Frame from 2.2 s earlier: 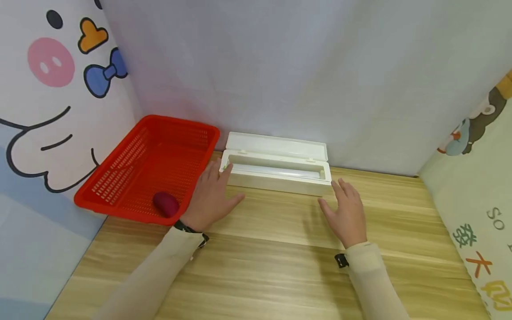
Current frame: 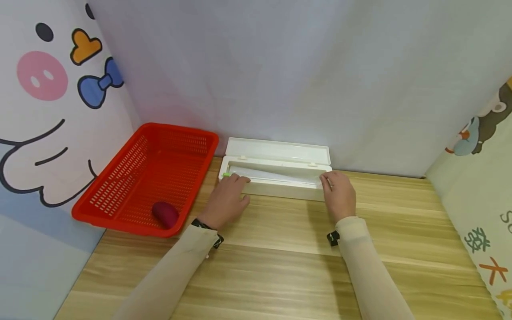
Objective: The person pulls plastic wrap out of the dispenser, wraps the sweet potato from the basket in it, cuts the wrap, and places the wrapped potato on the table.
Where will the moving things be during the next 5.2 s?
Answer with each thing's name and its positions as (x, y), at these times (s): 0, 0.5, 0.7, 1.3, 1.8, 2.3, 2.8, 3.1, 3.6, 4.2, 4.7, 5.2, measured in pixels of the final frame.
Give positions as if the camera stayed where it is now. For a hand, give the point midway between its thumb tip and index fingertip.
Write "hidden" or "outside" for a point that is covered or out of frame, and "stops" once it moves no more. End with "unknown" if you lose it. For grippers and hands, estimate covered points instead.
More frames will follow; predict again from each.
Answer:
clear plastic wrap sheet: (277, 178) (281, 180) (283, 180) (291, 182) (293, 180) (293, 181) (291, 180) (289, 181) stops
left hand: (245, 186) (241, 169) (246, 169) (261, 173) (261, 169) (262, 171) (252, 170) (249, 170) (247, 170) (245, 170) (249, 173) (244, 169)
right hand: (314, 177) (318, 177) (318, 178) (318, 185) (320, 183) (320, 184) (321, 185) (323, 183) (323, 180) stops

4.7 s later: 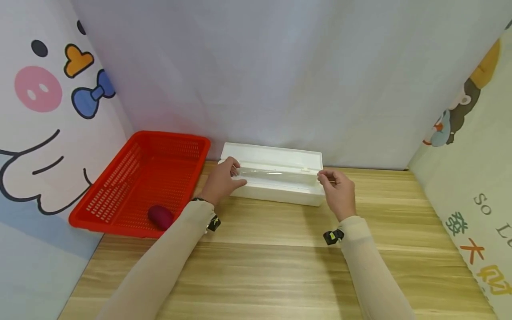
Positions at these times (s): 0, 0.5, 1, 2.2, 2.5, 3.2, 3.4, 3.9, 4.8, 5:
left hand: (240, 174) (235, 170) (229, 167) (230, 164) (229, 161) (229, 160) (229, 159) (229, 156) stops
right hand: (313, 173) (312, 173) (311, 174) (315, 169) (315, 165) (316, 166) (316, 163) (317, 162) stops

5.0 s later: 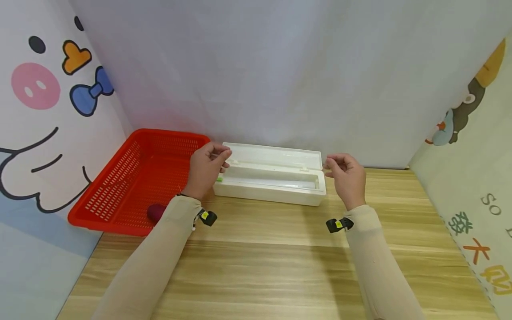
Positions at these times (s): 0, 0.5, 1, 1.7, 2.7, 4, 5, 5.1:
left hand: (229, 152) (228, 148) (229, 148) (228, 149) (229, 148) (228, 145) (226, 142) (225, 141)
right hand: (319, 158) (319, 156) (321, 156) (323, 156) (323, 150) (328, 147) (330, 143) (330, 142)

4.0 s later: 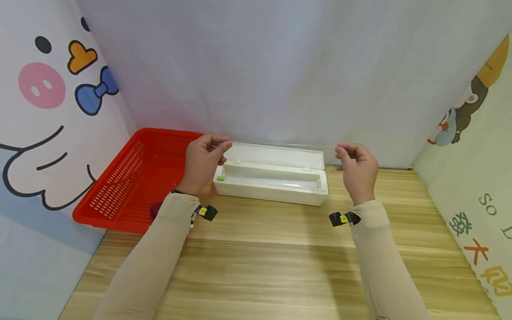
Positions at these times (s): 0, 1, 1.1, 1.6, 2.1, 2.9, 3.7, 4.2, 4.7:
clear plastic wrap sheet: (278, 164) (278, 163) (278, 162) (278, 161) (278, 160) (278, 165) (278, 184) (275, 202) (271, 217)
left hand: (230, 144) (228, 141) (228, 141) (228, 139) (228, 138) (227, 147) (221, 181) (217, 215) (216, 238)
right hand: (330, 147) (332, 142) (332, 142) (333, 140) (335, 139) (339, 148) (338, 187) (334, 218) (320, 242)

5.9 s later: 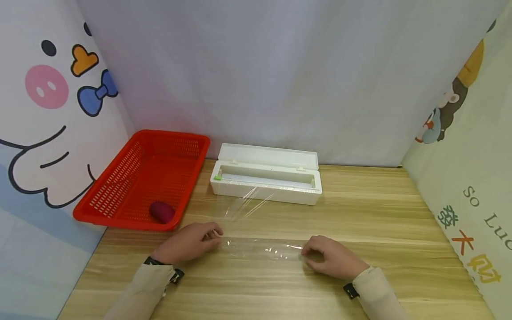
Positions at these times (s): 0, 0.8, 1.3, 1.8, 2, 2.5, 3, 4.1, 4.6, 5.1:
left hand: (220, 237) (215, 244) (212, 187) (216, 179) (216, 180) (218, 181) (217, 183) (225, 201) (230, 227) (225, 231)
right hand: (299, 253) (300, 251) (316, 196) (310, 192) (311, 192) (312, 192) (311, 188) (319, 205) (306, 226) (298, 239)

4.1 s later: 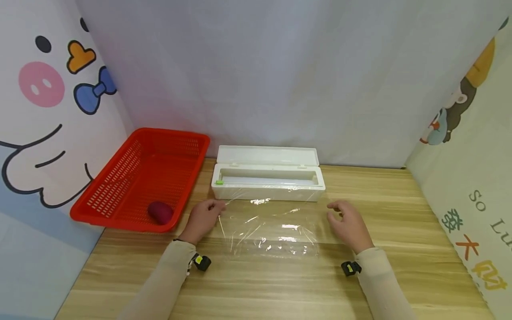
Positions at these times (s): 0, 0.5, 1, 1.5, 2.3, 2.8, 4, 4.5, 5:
left hand: (224, 202) (229, 228) (224, 232) (223, 233) (221, 242) (218, 244) (214, 246) (206, 251) (211, 233)
right hand: (320, 207) (306, 228) (298, 241) (307, 247) (308, 250) (307, 244) (308, 251) stops

